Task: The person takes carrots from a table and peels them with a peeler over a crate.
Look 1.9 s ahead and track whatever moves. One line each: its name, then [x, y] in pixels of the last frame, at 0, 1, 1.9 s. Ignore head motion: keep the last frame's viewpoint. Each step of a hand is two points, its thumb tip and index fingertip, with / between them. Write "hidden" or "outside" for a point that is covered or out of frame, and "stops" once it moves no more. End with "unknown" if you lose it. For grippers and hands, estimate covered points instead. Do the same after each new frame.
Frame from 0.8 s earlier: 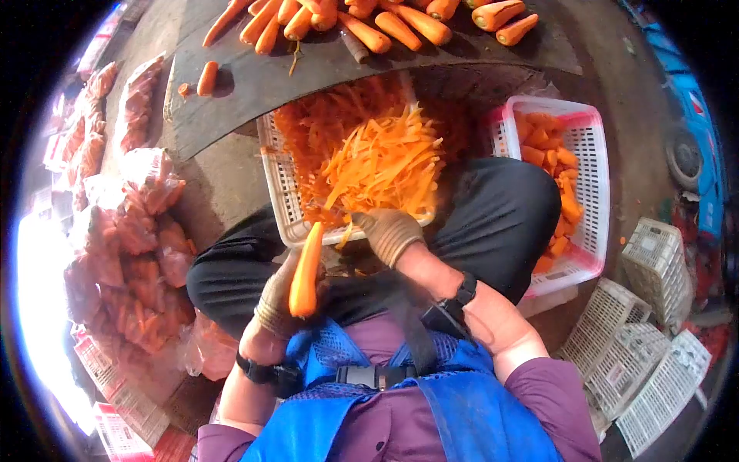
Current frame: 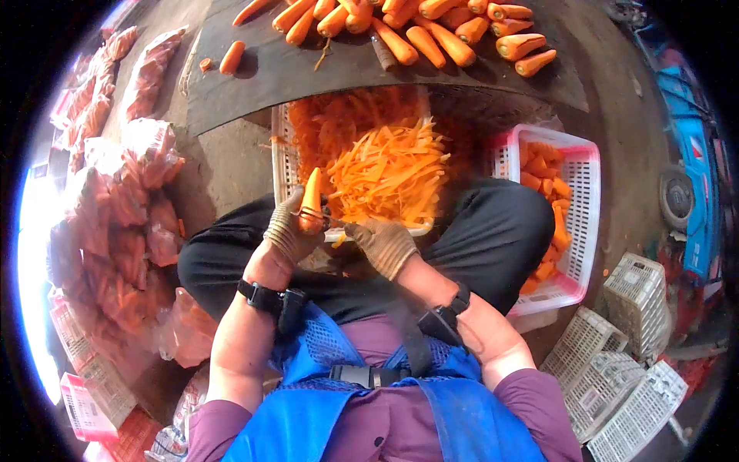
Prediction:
peeled orange carrot: [311, 202] [291, 245] [306, 269]
metal vegetable peeler: [323, 218] [324, 213] [332, 202]
left hand: [301, 184]/[321, 192] [280, 217]/[304, 231] [297, 239]/[321, 256]
right hand: [346, 232]/[357, 236] [347, 218]/[358, 230] [355, 213]/[370, 226]

